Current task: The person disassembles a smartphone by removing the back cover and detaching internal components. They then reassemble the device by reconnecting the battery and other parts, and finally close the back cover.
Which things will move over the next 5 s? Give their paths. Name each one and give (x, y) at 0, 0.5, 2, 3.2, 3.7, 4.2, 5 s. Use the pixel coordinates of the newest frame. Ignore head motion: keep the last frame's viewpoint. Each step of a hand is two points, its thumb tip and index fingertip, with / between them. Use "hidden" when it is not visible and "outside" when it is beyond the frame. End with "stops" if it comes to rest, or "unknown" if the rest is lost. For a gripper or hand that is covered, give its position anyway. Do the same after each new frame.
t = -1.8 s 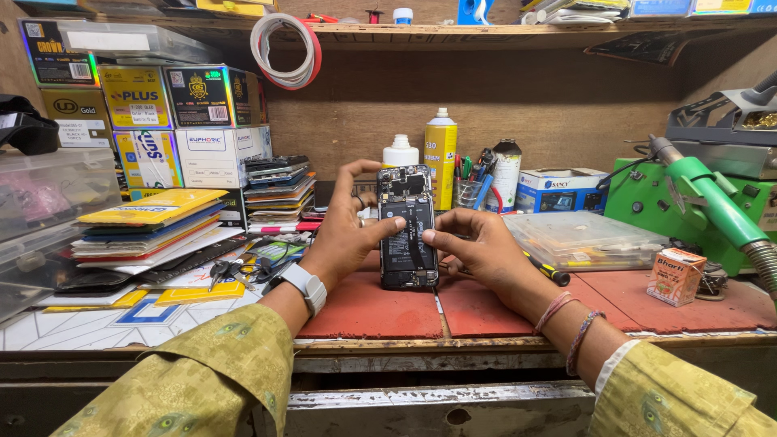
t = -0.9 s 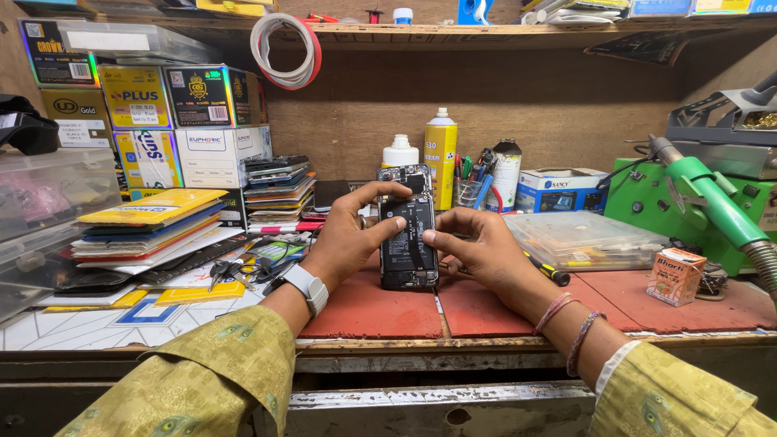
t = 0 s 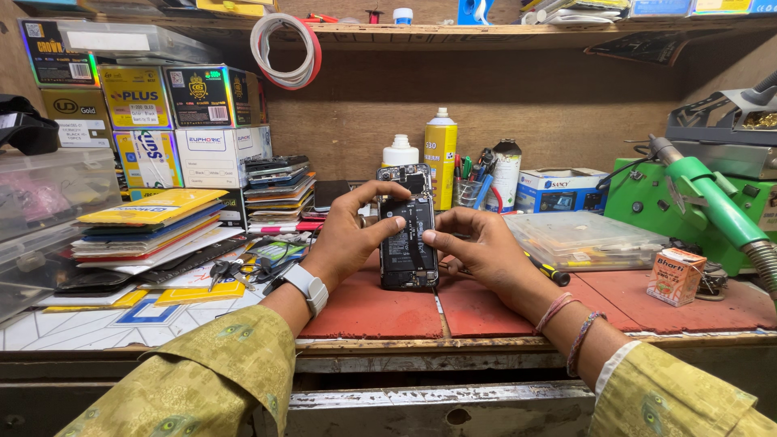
metal tweezers: hidden hidden hidden (445, 267) (468, 230) (440, 237) (438, 240)
left hand: (403, 224)/(408, 196) (401, 223)/(404, 199) (403, 222)/(408, 208) (397, 218)/(384, 173) stops
right hand: (430, 237)/(429, 235) (429, 236)/(426, 234) (429, 239)/(428, 237) (455, 271)/(459, 273) (458, 228)/(463, 227) (440, 241)/(444, 238) (437, 249)/(442, 247)

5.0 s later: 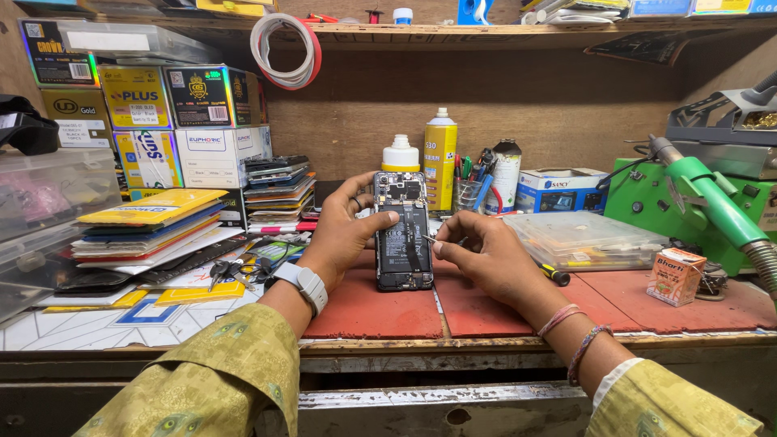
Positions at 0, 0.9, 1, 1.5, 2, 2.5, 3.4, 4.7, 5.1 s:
metal tweezers: (437, 240) (428, 268) (434, 248) (445, 218) (449, 217) (448, 216) hidden (465, 244) (463, 244)
left hand: (396, 217)/(382, 175) (396, 218)/(382, 176) (397, 218)/(384, 174) (407, 225)/(388, 163) (407, 226)/(391, 161) (410, 225)/(391, 159) (403, 227)/(387, 164) stops
right hand: (436, 249)/(441, 247) (440, 272)/(441, 273) (441, 253)/(440, 254) (451, 233)/(442, 212) (452, 229)/(448, 212) (453, 227)/(449, 214) (446, 261)/(461, 265) (452, 245)/(459, 242) (448, 250)/(456, 247)

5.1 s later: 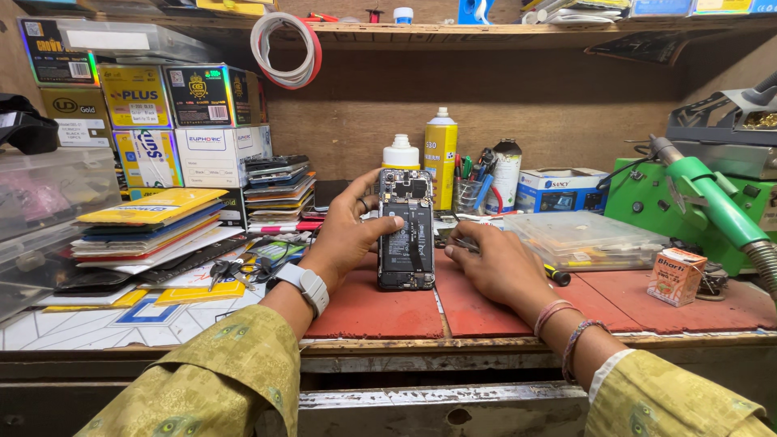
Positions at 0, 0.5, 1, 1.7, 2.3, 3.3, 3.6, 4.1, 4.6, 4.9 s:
metal tweezers: (464, 245) (465, 252) (466, 256) (471, 265) (478, 275) stops
left hand: (400, 225)/(387, 169) (399, 224)/(386, 170) (400, 224)/(386, 169) (399, 223)/(387, 171) (404, 224)/(386, 164) (414, 232)/(394, 155) stops
right hand: (448, 250)/(456, 248) (446, 262)/(458, 259) (452, 261)/(459, 259) (443, 265)/(453, 267) (445, 229)/(447, 223) (428, 204)/(424, 199) (427, 204)/(426, 197) (426, 203)/(422, 200) (428, 197)/(426, 197) (429, 196)/(429, 196)

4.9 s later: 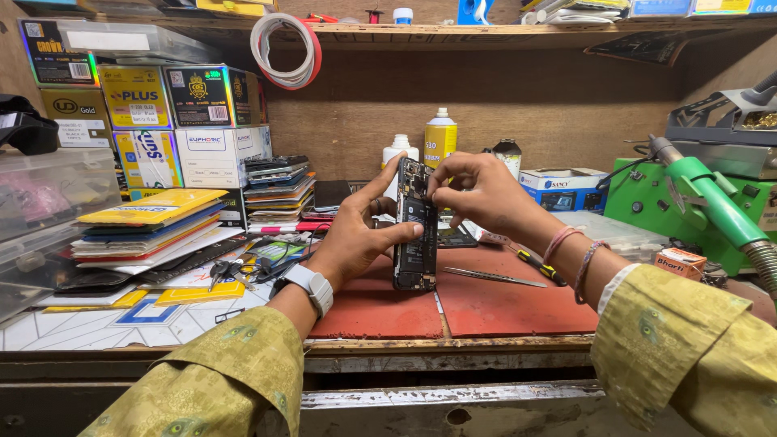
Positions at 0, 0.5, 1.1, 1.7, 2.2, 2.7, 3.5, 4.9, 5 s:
opened smartphone: (415, 226) (412, 226) (413, 226) (411, 227) (411, 228) (414, 229) (414, 232) (395, 228) (395, 227)
black phone battery: (416, 238) (413, 236) (413, 237) (412, 237) (413, 238) (414, 239) (413, 241) (397, 235) (397, 235)
left hand: (419, 232)/(401, 154) (410, 228)/(393, 160) (410, 228)/(394, 160) (408, 228)/(391, 163) (407, 228)/(389, 169) (407, 230)/(393, 171) (408, 234)/(391, 168) (393, 220)/(386, 196) (393, 220)/(385, 197)
right hand: (434, 196)/(434, 196) (450, 215)/(428, 185) (442, 227)/(426, 202) (453, 204)/(449, 208) (450, 221)/(444, 201) (446, 225)/(439, 218) (448, 227)/(438, 223) (435, 248)/(442, 253) (436, 249)/(443, 254)

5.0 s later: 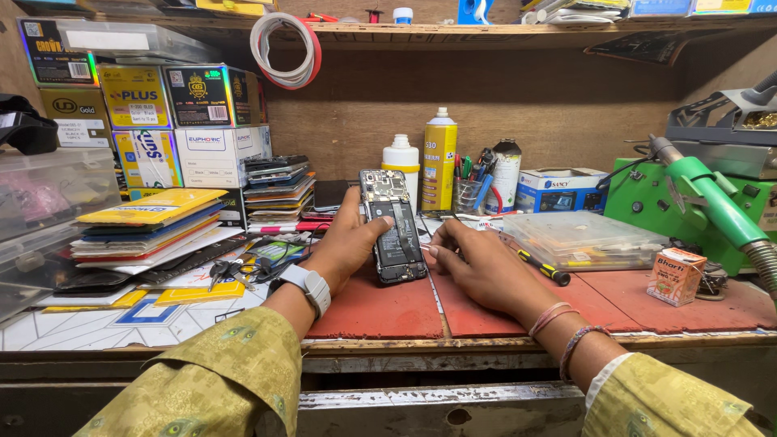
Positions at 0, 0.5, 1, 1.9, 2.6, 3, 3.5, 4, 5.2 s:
opened smartphone: (392, 227) (397, 223) (400, 222) (394, 230) (395, 230) (407, 225) stops
black phone battery: (395, 234) (401, 231) (402, 230) (395, 237) (396, 237) (409, 235) stops
left hand: (390, 220)/(382, 197) (403, 223)/(393, 191) (402, 226)/(400, 196) (389, 226)/(389, 201) (391, 227)/(391, 198) (402, 229)/(397, 196) (403, 220)/(402, 196) (397, 214)/(400, 197) (404, 209)/(395, 198)
right hand: (433, 249)/(440, 253) (431, 246)/(443, 243) (433, 246)/(445, 243) (429, 272)/(435, 262) (430, 273)/(437, 263) (434, 247)/(430, 242) (440, 245)/(437, 246) stops

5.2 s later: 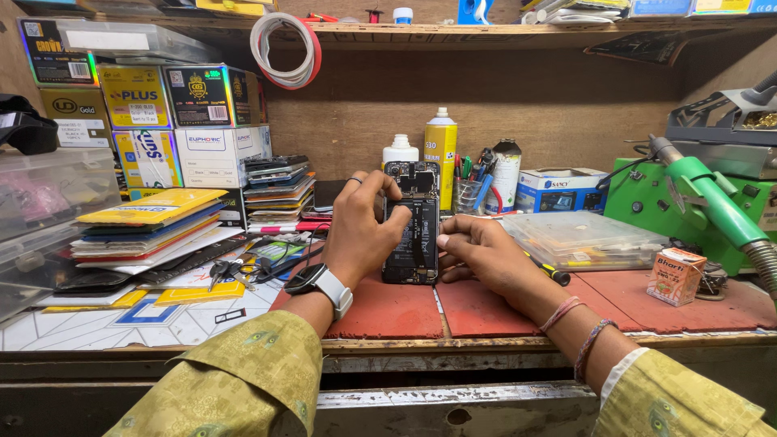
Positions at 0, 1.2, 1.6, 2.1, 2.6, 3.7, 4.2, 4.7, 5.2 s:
opened smartphone: (410, 223) (412, 224) (411, 224) (409, 223) (408, 225) (408, 230) (392, 224) (383, 226) (374, 225)
black phone battery: (412, 234) (413, 235) (412, 235) (411, 237) (409, 233) (427, 211) (472, 243) (457, 270) (462, 256)
left hand: (401, 207)/(393, 196) (407, 217)/(402, 197) (410, 212)/(394, 200) (410, 212)/(390, 197) (402, 215)/(392, 200) (391, 228)/(396, 197) (371, 222)/(374, 194) (362, 222)/(357, 193) (353, 218)/(342, 193)
right hand: (441, 239)/(433, 240) (440, 239)/(435, 242) (441, 238)/(436, 242) (439, 238)/(432, 241) (431, 237)/(430, 212) (452, 217)/(447, 215) (491, 213)/(485, 230) (455, 246)/(459, 242) (476, 233)/(466, 228)

